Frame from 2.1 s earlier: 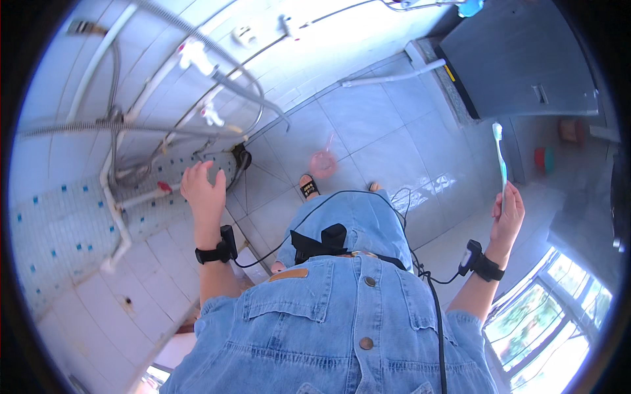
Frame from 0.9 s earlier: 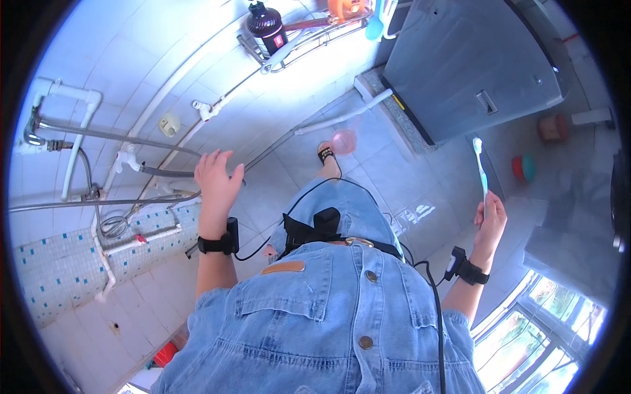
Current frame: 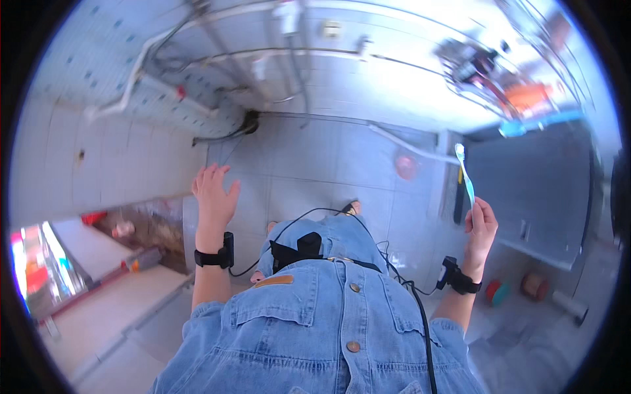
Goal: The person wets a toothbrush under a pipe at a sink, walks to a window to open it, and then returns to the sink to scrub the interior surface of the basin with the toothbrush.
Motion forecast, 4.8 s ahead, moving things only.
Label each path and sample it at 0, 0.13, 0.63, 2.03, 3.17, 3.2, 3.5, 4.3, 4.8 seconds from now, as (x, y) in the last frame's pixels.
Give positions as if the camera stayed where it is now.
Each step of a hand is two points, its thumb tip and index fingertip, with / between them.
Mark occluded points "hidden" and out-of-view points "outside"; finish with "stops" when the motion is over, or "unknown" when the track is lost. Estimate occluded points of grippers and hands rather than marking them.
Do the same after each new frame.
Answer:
white and teal toothbrush: (468, 183) (427, 166) (112, 231) (48, 243) (65, 148) (65, 145) (67, 148) (70, 112) (76, 117)
left hand: (235, 184)/(225, 169) (192, 219)/(181, 208) (121, 345)/(115, 344) (82, 338)/(81, 338) (62, 248)/(60, 246) (61, 245)/(60, 243) (54, 220)/(52, 218) (54, 214)/(54, 214) (55, 192)/(54, 190)
right hand: (477, 204)/(472, 199) (444, 186)/(437, 182) (112, 233)/(118, 230) (47, 244)/(50, 244) (64, 150)/(66, 151) (64, 149)/(67, 148) (64, 145)/(67, 144) (69, 117)/(72, 116) (74, 120)/(78, 120)

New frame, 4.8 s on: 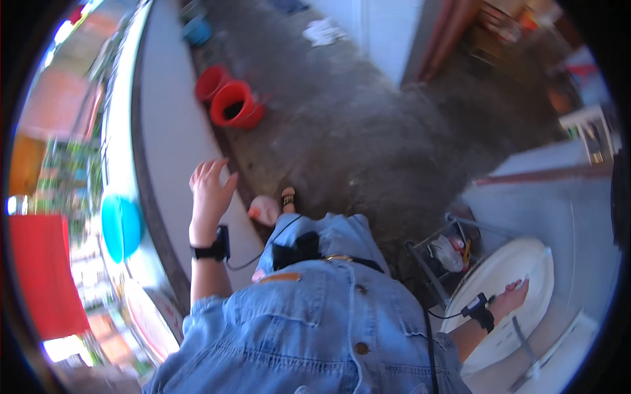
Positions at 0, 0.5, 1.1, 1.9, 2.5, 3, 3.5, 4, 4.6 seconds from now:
white and teal toothbrush: (529, 273) (524, 285) (481, 335) (494, 329) (490, 331) (488, 333) (497, 321) (501, 320) (484, 334)
left hand: (232, 177)/(224, 162) (307, 103)/(306, 91) (546, 133)/(554, 130) (598, 175)/(603, 161) (598, 163)/(602, 162) (594, 151)/(597, 152) (599, 167)/(601, 165) (598, 167)/(601, 161) (594, 163)/(597, 153)
right hand: (528, 279)/(524, 276) (517, 293)/(515, 291) (476, 338)/(474, 334) (489, 329)/(489, 331) (487, 327)/(485, 328) (486, 328)/(486, 331) (489, 323)/(489, 324) (492, 322)/(494, 324) (481, 328)/(482, 331)

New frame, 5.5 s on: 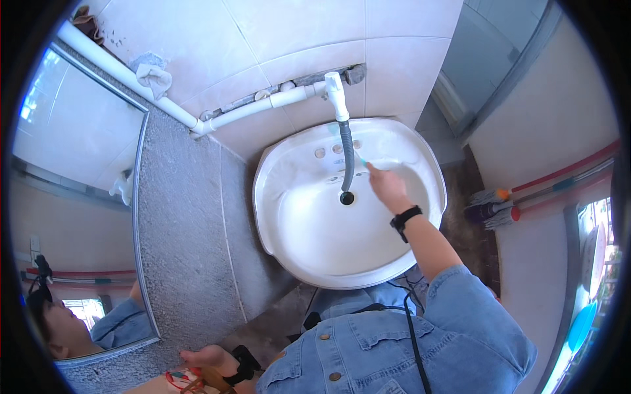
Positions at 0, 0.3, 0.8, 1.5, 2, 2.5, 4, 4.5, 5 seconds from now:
white and teal toothbrush: (362, 161) (349, 154) (352, 149) (371, 151) (361, 159) (364, 157) (359, 152) (345, 181) (359, 160)
left hand: (180, 353)/(162, 364) (178, 354)/(160, 360) (183, 353)/(158, 359) (185, 357)/(162, 358) (185, 358)/(163, 355) (187, 359)/(166, 357) (185, 359)/(166, 353) (183, 355)/(165, 352) (182, 353)/(163, 357)
right hand: (372, 177)/(368, 166) (363, 172)/(358, 166) (361, 167)/(358, 162) (380, 165)/(376, 153) (371, 172)/(367, 163) (370, 174)/(365, 161) (366, 169)/(365, 164) (357, 193)/(352, 182) (374, 174)/(370, 161)

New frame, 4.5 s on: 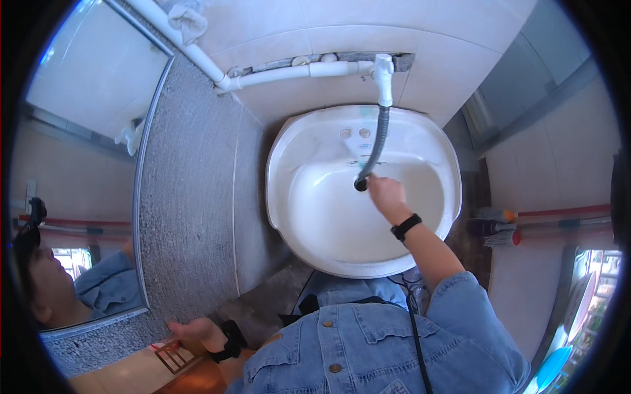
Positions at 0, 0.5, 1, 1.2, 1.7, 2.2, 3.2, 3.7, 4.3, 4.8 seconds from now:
white and teal toothbrush: (363, 167) (381, 149) (400, 154) (404, 146) (373, 146) (363, 138) (403, 137) (366, 151) (365, 145) (376, 150)
left hand: (169, 325)/(150, 319) (168, 323)/(148, 324) (167, 326)/(147, 330) (162, 325)/(143, 335) (164, 326)/(143, 338) (167, 336)/(146, 336) (172, 337)/(151, 334) (174, 336)/(151, 338) (180, 341)/(160, 329) (176, 338)/(153, 329)
right hand: (373, 182)/(370, 169) (394, 166)/(391, 152) (410, 171)/(405, 157) (413, 162)/(408, 149) (394, 159)/(386, 149) (383, 150)/(370, 139) (410, 150)/(406, 139) (383, 164)/(377, 151) (381, 157)/(372, 148) (385, 164)/(388, 163)

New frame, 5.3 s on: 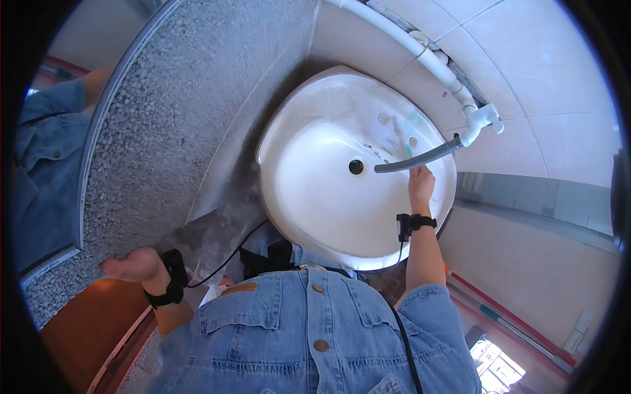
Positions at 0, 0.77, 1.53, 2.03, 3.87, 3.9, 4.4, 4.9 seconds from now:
white and teal toothbrush: (408, 151) (405, 153) (406, 145) (416, 159) (412, 173) (410, 170) (408, 162) (352, 186)
left hand: (104, 264)/(74, 240) (100, 261)/(76, 236) (103, 264)/(71, 245) (104, 266)/(70, 241) (103, 265)/(85, 231) (102, 266)/(86, 231) (101, 261)/(83, 235) (97, 269)/(78, 230)
right hand: (408, 163)/(409, 165) (408, 167)/(407, 171) (408, 159)/(410, 167) (420, 172)/(418, 179) (419, 181)/(424, 184) (418, 180)/(424, 184) (417, 173)/(424, 177) (362, 191)/(362, 199)

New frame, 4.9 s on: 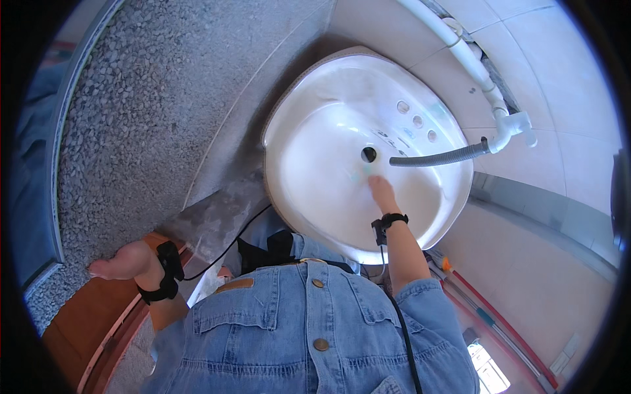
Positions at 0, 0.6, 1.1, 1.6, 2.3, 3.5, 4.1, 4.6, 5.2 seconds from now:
white and teal toothbrush: (361, 171) (374, 154) (420, 177) (431, 142) (446, 171) (423, 150) (414, 132) (396, 138) (402, 156)
left hand: (89, 270)/(68, 229) (86, 272)/(65, 234) (90, 273)/(68, 238) (91, 268)/(65, 240) (93, 261)/(72, 233) (91, 254)/(62, 257) (90, 258)/(61, 250) (90, 261)/(63, 247) (92, 262)/(63, 252)
right hand: (371, 179)/(370, 186) (372, 165)/(374, 173) (422, 188)/(418, 193) (431, 156)/(428, 162) (440, 182)/(441, 181) (422, 162)/(419, 173) (415, 145)/(413, 157) (407, 150)/(406, 157) (415, 165)/(414, 175)

